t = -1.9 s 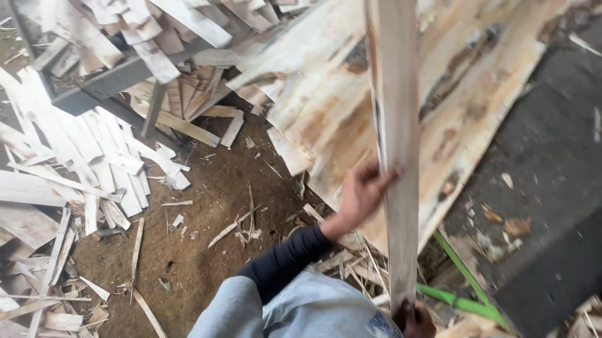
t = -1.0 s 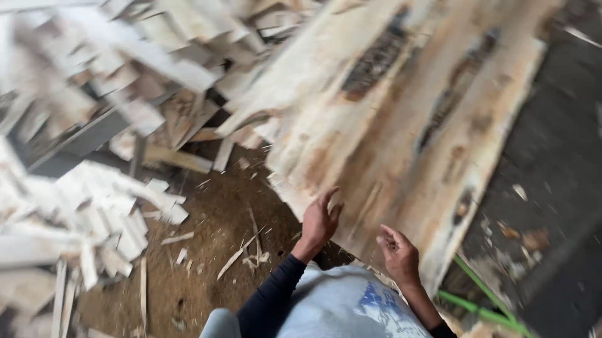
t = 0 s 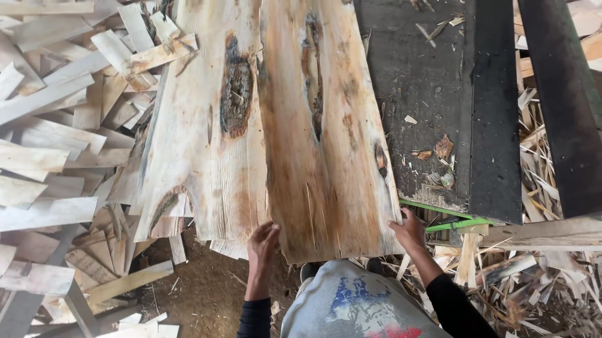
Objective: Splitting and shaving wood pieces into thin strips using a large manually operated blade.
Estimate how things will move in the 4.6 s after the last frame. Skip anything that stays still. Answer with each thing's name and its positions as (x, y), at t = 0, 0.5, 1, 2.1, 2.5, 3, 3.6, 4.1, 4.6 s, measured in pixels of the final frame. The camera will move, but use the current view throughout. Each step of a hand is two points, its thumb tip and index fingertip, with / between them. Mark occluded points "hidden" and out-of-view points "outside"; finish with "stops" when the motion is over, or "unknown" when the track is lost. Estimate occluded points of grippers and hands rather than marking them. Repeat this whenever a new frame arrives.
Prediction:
tan wood veneer piece: (325, 131) (320, 132) (382, 131) (424, 168) (417, 176) (436, 161) (451, 157) (479, 159) (550, 151)
wide brownish veneer piece: hidden hidden hidden hidden hidden (296, 162) (312, 137) stops
left hand: (277, 227)/(272, 223) (297, 241)/(297, 237) (338, 244)/(339, 238) (384, 255)/(375, 250) (366, 252)/(365, 252) (289, 254)/(284, 248) (394, 230)/(391, 228) (423, 227)/(421, 207) (473, 219)/(454, 194)
right hand: (388, 221)/(407, 207) (386, 216)/(395, 209) (421, 203)/(428, 191) (435, 251)/(442, 246) (434, 243)/(437, 235) (452, 257)/(455, 255) (444, 268)/(438, 261) (425, 284)/(437, 245) (466, 272)/(461, 264)

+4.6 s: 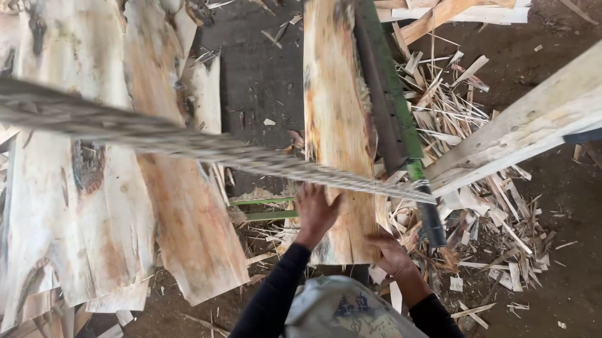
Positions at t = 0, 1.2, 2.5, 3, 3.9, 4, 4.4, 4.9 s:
tan wood veneer piece: (339, 127) (349, 126) (340, 123) (333, 128) (326, 142) (330, 146) (333, 142) (329, 120)
narrow tapered wood strip: hidden hidden hidden hidden (372, 191) (362, 195) (391, 191) (417, 143)
green lever blade with black handle: (393, 103) (397, 80) (368, 112) (381, 95) (444, 105) stops
left hand: (342, 197)/(321, 180) (350, 235)/(347, 232) (344, 178)/(338, 179) (335, 185)/(325, 176) (328, 200)/(303, 186) (329, 200)/(305, 186) (326, 190)/(305, 173) (357, 208)/(333, 184)
right hand: (368, 244)/(363, 237) (426, 211)/(431, 200) (390, 226)/(397, 210) (407, 217)/(406, 207) (361, 213)/(355, 220) (368, 220)/(358, 228) (406, 245)/(398, 247) (424, 232)/(416, 226)

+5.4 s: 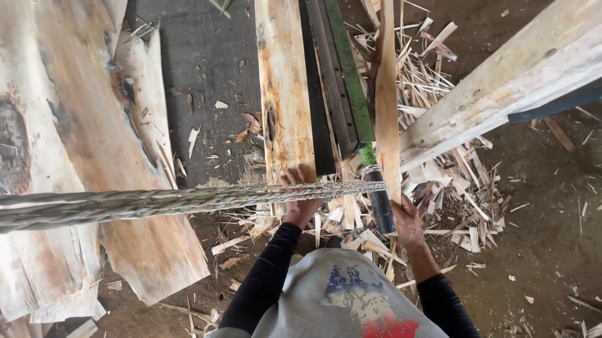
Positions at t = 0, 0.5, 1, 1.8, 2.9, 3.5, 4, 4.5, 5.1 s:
tan wood veneer piece: (285, 89) (277, 85) (279, 92) (296, 111) (311, 112) (316, 108) (318, 108) (314, 115) (308, 119)
narrow tapered wood strip: (387, 99) (390, 86) (208, 75) (170, 103) stops
green lever blade with black handle: (346, 84) (346, 84) (346, 84) (346, 84) (316, 64) (317, 74) (326, 70) (319, 77) (315, 80)
left hand: (323, 187)/(298, 165) (296, 180)/(286, 156) (279, 203)/(269, 186) (289, 202)/(292, 183) (308, 243)/(299, 217) (318, 210)/(309, 193) (319, 207)/(309, 182) (318, 208)/(306, 183) (313, 208)/(301, 187)
right hand: (388, 201)/(383, 197) (402, 174)/(400, 166) (267, 144)/(260, 109) (339, 224)/(340, 218) (368, 207)/(372, 196) (360, 208)/(364, 194) (362, 208)/(368, 188) (358, 207)/(362, 186) (356, 208)/(356, 181)

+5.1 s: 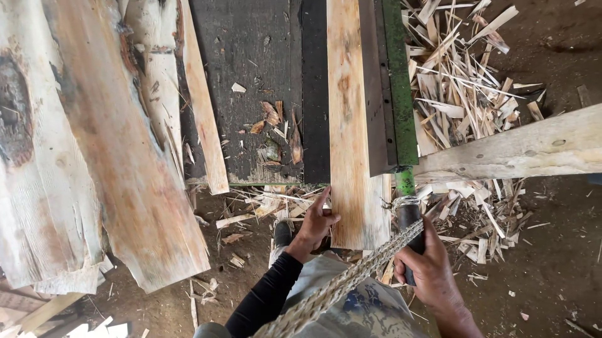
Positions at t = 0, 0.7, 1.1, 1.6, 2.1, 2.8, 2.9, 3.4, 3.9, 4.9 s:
tan wood veneer piece: (350, 113) (339, 116) (339, 114) (338, 102) (322, 101) (328, 117) (333, 113) (321, 83) (322, 68) (332, 61)
wood strip with dark knot: hidden hidden hidden hidden hidden (368, 129) (368, 129) (366, 122) (362, 114) hidden
green lever blade with black handle: (391, 99) (366, 106) (365, 107) (364, 103) (341, 105) (462, 73) stops
left hand: (338, 217)/(328, 188) (339, 215)/(330, 186) (339, 192)/(330, 162) (333, 162)/(332, 131) (328, 161)/(326, 133) (319, 178)/(310, 162) (317, 180)/(309, 163) (322, 179)/(309, 154) (326, 170)/(317, 149) (329, 174)/(320, 158)
right hand: (398, 250)/(402, 215) (376, 241)/(390, 212) (389, 239)/(399, 208) (388, 225)/(400, 204) (376, 227)/(388, 197) (418, 220)/(402, 212) (413, 218)/(398, 214) (361, 199)/(373, 194) (358, 195)/(370, 192) (360, 189)/(371, 186)

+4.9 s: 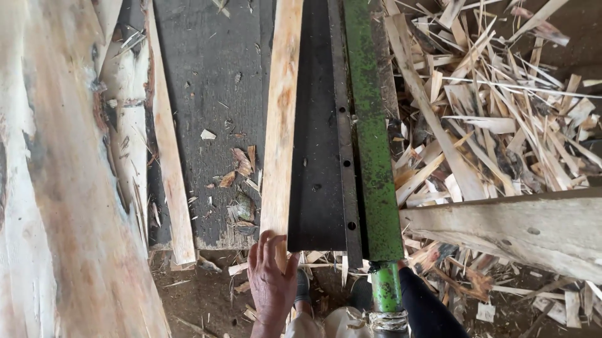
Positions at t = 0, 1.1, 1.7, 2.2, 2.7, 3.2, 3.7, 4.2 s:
tan wood veneer piece: (281, 117) (226, 138) outside stops
wood strip with dark knot: hidden (453, 167) (466, 119) (317, 91) (277, 134) (267, 147) (231, 190) (235, 200)
left hand: (297, 254)/(282, 236) (248, 263)/(248, 258) (275, 244)/(283, 202) (289, 154)/(289, 131) (282, 218)/(284, 207) (252, 202)/(252, 205) (166, 294)/(159, 283) (219, 222)/(237, 215)
right hand: (371, 236)/(387, 228) (457, 255)/(465, 240) (481, 307)/(479, 294) outside/(480, 296) (385, 317)/(383, 300) (320, 323)/(324, 317) outside/(429, 300) outside/(425, 314)

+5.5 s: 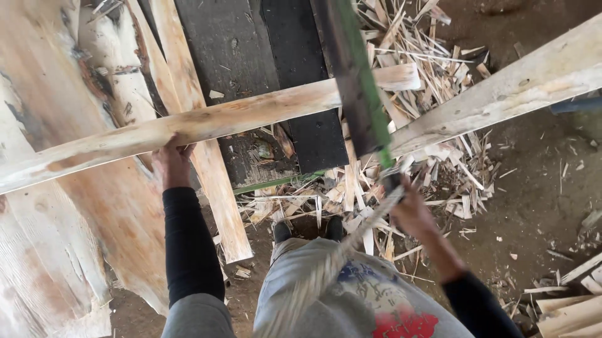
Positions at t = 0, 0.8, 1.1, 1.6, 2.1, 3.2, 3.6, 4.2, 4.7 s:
wood strip with dark knot: (202, 124) (169, 111) (228, 121) (279, 84) (244, 104) (259, 119) (228, 128) (263, 119) (275, 111)
green lever blade with black handle: (356, 80) (359, 60) (359, 60) (359, 60) (364, 72) (370, 87) (345, 92) (357, 92) (363, 91)
left hand: (172, 134)/(168, 128) (164, 112)/(159, 111) (210, 108)/(212, 104) (298, 105)/(275, 90) (224, 142)/(224, 134) (243, 107)/(235, 108) (239, 109)/(232, 112) (261, 161)/(250, 157) (287, 191)/(280, 179)
right hand: (382, 196)/(394, 171) (384, 198)/(379, 192) (339, 233)/(333, 213) (333, 224)/(334, 207) (429, 196)/(400, 182) (406, 191)/(405, 172) (364, 200)/(376, 178) (385, 198)/(383, 187) (383, 204)/(387, 188)

